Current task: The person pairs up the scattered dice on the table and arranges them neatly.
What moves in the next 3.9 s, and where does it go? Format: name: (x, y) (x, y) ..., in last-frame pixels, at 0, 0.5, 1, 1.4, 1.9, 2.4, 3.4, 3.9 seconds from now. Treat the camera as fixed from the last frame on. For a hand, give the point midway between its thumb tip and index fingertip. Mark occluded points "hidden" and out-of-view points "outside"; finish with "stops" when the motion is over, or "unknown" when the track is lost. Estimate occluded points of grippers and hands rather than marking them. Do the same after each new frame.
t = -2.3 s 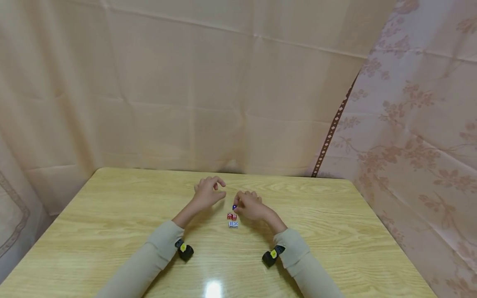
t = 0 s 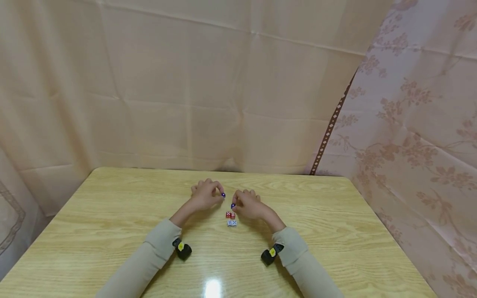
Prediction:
small blue die: (223, 195) (224, 197) (227, 201) (227, 203) stops
left hand: (223, 197) (225, 199) (226, 203) (227, 205) stops

